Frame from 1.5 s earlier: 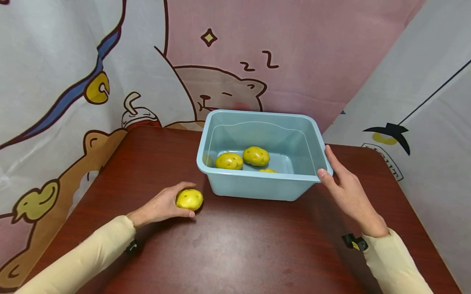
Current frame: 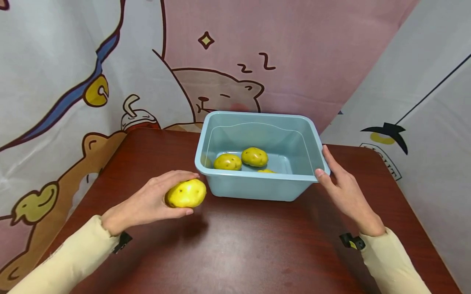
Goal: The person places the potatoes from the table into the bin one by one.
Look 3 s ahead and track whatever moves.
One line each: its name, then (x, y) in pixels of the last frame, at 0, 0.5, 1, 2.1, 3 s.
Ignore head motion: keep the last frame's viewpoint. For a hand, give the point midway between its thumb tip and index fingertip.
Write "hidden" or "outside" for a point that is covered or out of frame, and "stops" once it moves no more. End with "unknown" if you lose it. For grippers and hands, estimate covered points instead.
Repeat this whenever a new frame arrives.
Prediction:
yellow potato: (186, 194) (195, 180) (216, 166) (279, 149) (275, 152)
left hand: (200, 196) (210, 182) (230, 168) (291, 151) (287, 150)

